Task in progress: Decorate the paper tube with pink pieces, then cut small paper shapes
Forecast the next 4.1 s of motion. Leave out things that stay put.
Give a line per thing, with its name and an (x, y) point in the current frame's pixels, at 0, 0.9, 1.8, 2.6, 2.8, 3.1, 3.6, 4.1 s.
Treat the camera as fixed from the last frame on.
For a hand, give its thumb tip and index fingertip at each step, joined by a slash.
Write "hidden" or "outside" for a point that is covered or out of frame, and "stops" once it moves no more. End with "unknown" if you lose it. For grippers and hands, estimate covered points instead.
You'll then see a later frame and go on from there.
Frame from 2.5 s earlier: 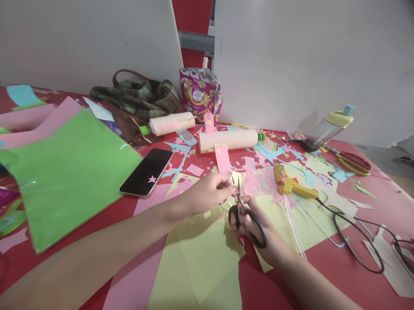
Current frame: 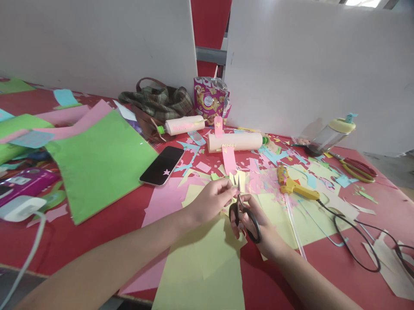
black-handled scissors: (241, 208) (253, 199) (253, 199) (250, 200) (252, 198) (254, 198) (242, 202) (237, 207)
small pink paper cutout: (236, 190) (238, 209) (238, 206) (238, 211) (237, 208) (240, 207) (225, 183) (227, 187)
left hand: (237, 189)/(232, 202) (242, 208)/(230, 216) (234, 196)/(232, 210) (239, 212)/(229, 222) (236, 206)/(231, 218) (240, 206)/(234, 219) (225, 182)/(221, 196) (226, 186)/(223, 200)
right hand: (243, 214)/(241, 209) (243, 207)/(255, 198) (243, 207)/(256, 197) (240, 209)/(253, 198) (242, 207)/(255, 198) (244, 205)/(257, 196) (243, 205)/(245, 206) (240, 215)/(241, 214)

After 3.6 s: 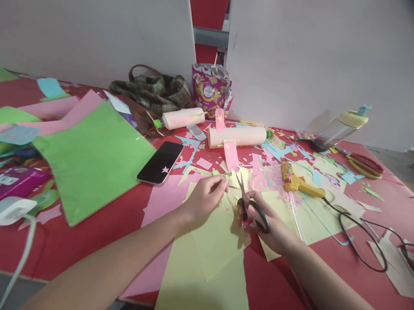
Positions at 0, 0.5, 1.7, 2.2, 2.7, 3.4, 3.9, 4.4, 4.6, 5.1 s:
black-handled scissors: (246, 202) (242, 208) (241, 209) (241, 209) (240, 209) (240, 209) (240, 209) (240, 208) (242, 205) (255, 200)
small pink paper cutout: (228, 183) (230, 186) (232, 188) (232, 187) (231, 188) (232, 189) (231, 190) (229, 186) (230, 188) (242, 207)
left hand: (229, 181)/(223, 196) (229, 186)/(226, 200) (230, 189)/(229, 203) (230, 188)/(227, 202) (230, 188)/(226, 202) (231, 190)/(229, 205) (232, 191)/(229, 206) (230, 186)/(228, 200) (231, 188)/(230, 202) (241, 206)/(234, 224)
right hand: (248, 206)/(249, 206) (245, 219)/(245, 216) (245, 217)/(245, 216) (245, 217)/(244, 216) (242, 214)/(243, 215) (242, 215)/(243, 215) (241, 215)/(242, 216) (243, 214)/(243, 214) (246, 213)/(245, 210) (245, 210)/(258, 199)

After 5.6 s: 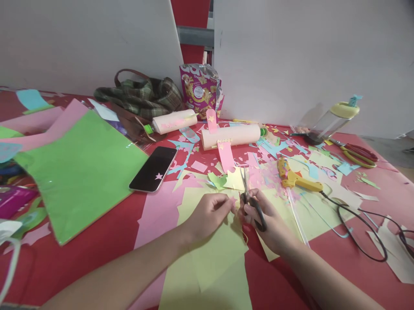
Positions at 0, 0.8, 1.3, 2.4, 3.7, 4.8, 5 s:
black-handled scissors: (248, 199) (240, 211) (239, 209) (237, 214) (255, 199) (251, 199) (244, 204)
small pink paper cutout: (234, 202) (230, 194) (231, 198) (232, 199) (238, 212) (238, 207) (227, 187)
left hand: (235, 201)/(233, 217) (230, 195)/(227, 213) (231, 197)/(227, 214) (232, 198)/(226, 217) (240, 217)/(231, 233) (238, 206)/(233, 220) (227, 189)/(223, 203)
right hand: (245, 205)/(251, 202) (245, 218)/(242, 215) (247, 218)/(240, 218) (239, 220)/(241, 223) (243, 212)/(255, 201) (242, 211)/(253, 203) (244, 210)/(247, 208)

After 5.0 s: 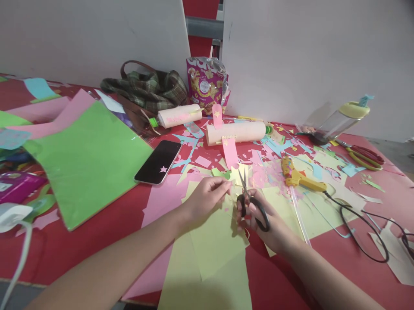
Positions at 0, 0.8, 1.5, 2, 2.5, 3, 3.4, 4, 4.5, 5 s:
black-handled scissors: (248, 199) (242, 206) stops
left hand: (231, 184)/(227, 197) (232, 186)/(225, 200) (233, 187)/(224, 201) (232, 188)/(222, 200) (231, 187)/(221, 201) (230, 187)/(221, 200) (231, 188)/(221, 201) (232, 188)/(221, 202) (234, 189)/(227, 203) (232, 190)/(229, 206)
right hand: (248, 205)/(251, 204) (250, 214)/(248, 213) (250, 214)/(245, 212) (251, 214)/(246, 215) (247, 213)/(244, 215) stops

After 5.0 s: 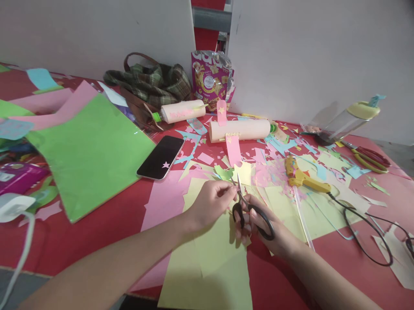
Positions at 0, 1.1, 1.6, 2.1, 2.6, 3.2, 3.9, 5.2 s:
black-handled scissors: (244, 205) (241, 209) (240, 209) (251, 199) (263, 193) stops
small pink paper cutout: (237, 189) (236, 192) (236, 192) (237, 191) (246, 200) stops
left hand: (236, 188)/(232, 204) (238, 191)/(230, 210) (237, 191)/(229, 208) (238, 191)/(233, 208) (246, 200)/(237, 214) (227, 179)/(217, 191) (201, 178)/(192, 177) (248, 204)/(243, 213)
right hand: (249, 210)/(246, 214) (243, 214)/(243, 217) (242, 213)/(244, 217) (250, 205)/(251, 204) (252, 201)/(263, 195) (251, 202)/(264, 195) stops

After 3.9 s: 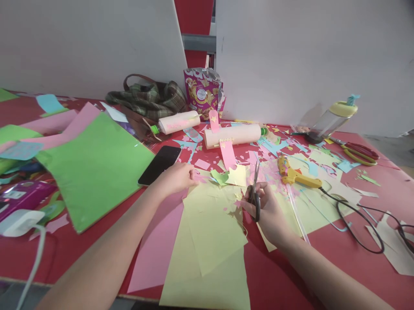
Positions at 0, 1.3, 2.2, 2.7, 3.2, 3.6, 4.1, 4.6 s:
black-handled scissors: (254, 192) (255, 192) (251, 194) (250, 194) (254, 194) (254, 194) (254, 191) (240, 201)
small pink paper cutout: (238, 203) (239, 201) (241, 203) (241, 202) (239, 204) (239, 204) (237, 193) (227, 176)
left hand: (198, 183)/(189, 182) (241, 202)/(238, 212) (243, 207)/(244, 214) (242, 204)/(244, 215) (242, 202)/(244, 212) (242, 203)/(244, 212) (238, 193)/(236, 205) (226, 177)/(224, 187)
right hand: (244, 202)/(256, 195) (242, 203)/(258, 194) (244, 206)/(254, 196) (245, 205)/(254, 196) (242, 203)/(257, 192) (241, 203)/(257, 193) (248, 196)/(254, 193) (251, 213)/(243, 204)

